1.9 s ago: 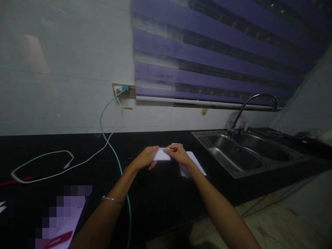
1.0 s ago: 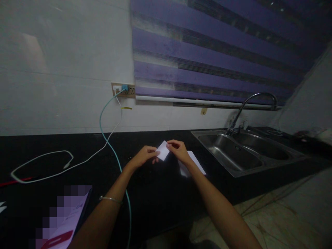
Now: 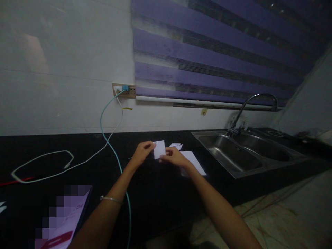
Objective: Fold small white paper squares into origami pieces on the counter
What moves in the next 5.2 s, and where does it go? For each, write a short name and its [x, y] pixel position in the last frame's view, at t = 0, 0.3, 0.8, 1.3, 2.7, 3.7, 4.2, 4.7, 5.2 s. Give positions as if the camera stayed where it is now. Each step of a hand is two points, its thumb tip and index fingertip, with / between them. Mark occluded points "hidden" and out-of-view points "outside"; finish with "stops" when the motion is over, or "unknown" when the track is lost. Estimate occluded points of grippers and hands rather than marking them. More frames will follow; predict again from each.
left hand: [156, 144]/[155, 149] [159, 147]/[159, 151] [163, 152]/[164, 153] [161, 153]/[163, 153] [158, 143]/[156, 151] [158, 141]/[159, 149] [158, 141]/[159, 150] [158, 141]/[159, 150] [164, 148]/[161, 152]
right hand: [161, 156]/[160, 156] [162, 152]/[160, 145] [164, 149]/[161, 143] [164, 151]/[163, 151] [165, 148]/[164, 147] [162, 150]/[165, 145] [163, 150]/[167, 145] [163, 151]/[169, 147] [163, 150]/[170, 145]

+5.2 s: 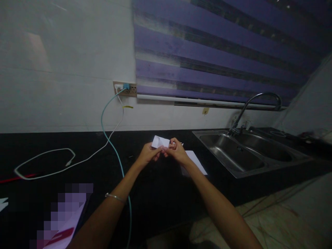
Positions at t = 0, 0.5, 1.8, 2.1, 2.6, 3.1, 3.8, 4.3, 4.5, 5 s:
left hand: [164, 147]/[161, 151] [162, 145]/[162, 151] [162, 144]/[158, 150] [160, 142]/[159, 144] [159, 145]/[159, 140] [159, 144]/[158, 145] [161, 143]/[158, 145] [161, 142]/[154, 142] stops
right hand: [164, 148]/[171, 144] [162, 152]/[166, 146] [163, 148]/[163, 155] [166, 144]/[165, 146] [167, 145]/[164, 143] [165, 147]/[164, 144] [165, 146]/[166, 144] stops

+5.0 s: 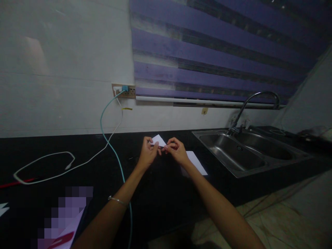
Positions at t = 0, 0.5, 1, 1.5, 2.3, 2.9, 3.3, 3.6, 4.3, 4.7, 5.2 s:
small folded white paper: [159, 141] [158, 141] [159, 141] [161, 143] [165, 147] [164, 144] [163, 145] [163, 147] [165, 146] [166, 150] [160, 146]
left hand: [160, 142]/[153, 142] [160, 142]/[153, 142] [162, 143]/[154, 139] [163, 144]/[160, 155] [163, 146]/[163, 154] [165, 146]/[163, 151] [162, 145]/[162, 150] [162, 145]/[161, 151] [166, 150]/[165, 142] [167, 150]/[162, 144] [159, 145]/[157, 142]
right hand: [165, 147]/[168, 145] [165, 146]/[165, 148] [165, 146]/[164, 153] [165, 147]/[166, 156] [166, 147]/[166, 154] [166, 146]/[167, 153] [165, 148]/[164, 149] [167, 146]/[166, 139] [168, 145]/[167, 138] [167, 146]/[166, 139] [165, 149]/[162, 142]

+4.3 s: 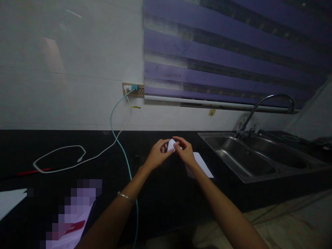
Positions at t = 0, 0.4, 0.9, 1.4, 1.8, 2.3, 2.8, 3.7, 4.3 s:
left hand: [173, 150]/[172, 141] [173, 150]/[168, 144] [166, 144]/[164, 141] [166, 145]/[164, 143] [163, 142]/[160, 141] [169, 147]/[166, 142] [171, 149]/[171, 147] [171, 149]/[171, 148] [170, 147]/[170, 148]
right hand: [175, 145]/[173, 138] [173, 146]/[172, 138] [171, 149]/[169, 141] [171, 150]/[166, 143] [174, 148]/[171, 141] [171, 147]/[171, 144] [171, 146]/[172, 143] [173, 146]/[170, 137] [172, 146]/[169, 138]

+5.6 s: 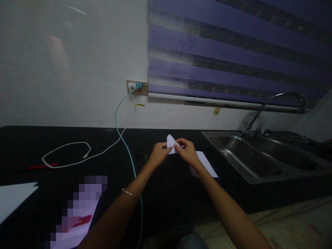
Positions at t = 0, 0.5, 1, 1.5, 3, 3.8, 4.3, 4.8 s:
left hand: [173, 147]/[173, 150] [170, 145]/[166, 137] [169, 144]/[164, 140] [172, 148]/[172, 148] [171, 147]/[168, 139] [172, 145]/[167, 154] [171, 146]/[166, 157] [173, 145]/[168, 155]
right hand: [175, 145]/[175, 144] [175, 146]/[176, 144] [177, 145]/[177, 142] [176, 146]/[176, 143] [177, 144]/[181, 138] [177, 142]/[176, 143] [179, 140]/[177, 144] [175, 143]/[174, 143]

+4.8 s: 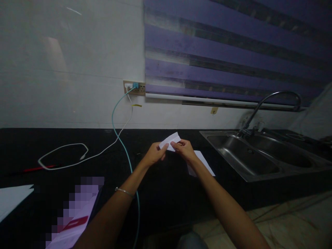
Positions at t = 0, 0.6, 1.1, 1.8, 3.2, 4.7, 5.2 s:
left hand: [170, 144]/[166, 155] [169, 146]/[168, 154] [171, 146]/[168, 153] [170, 143]/[170, 149] [168, 139]/[169, 151] [162, 135]/[167, 141] [168, 145]/[168, 144]
right hand: [172, 143]/[171, 143] [173, 142]/[173, 144] [172, 143]/[170, 142] [171, 146]/[170, 146] [172, 142]/[171, 148] [174, 141]/[172, 144] [172, 147]/[173, 151]

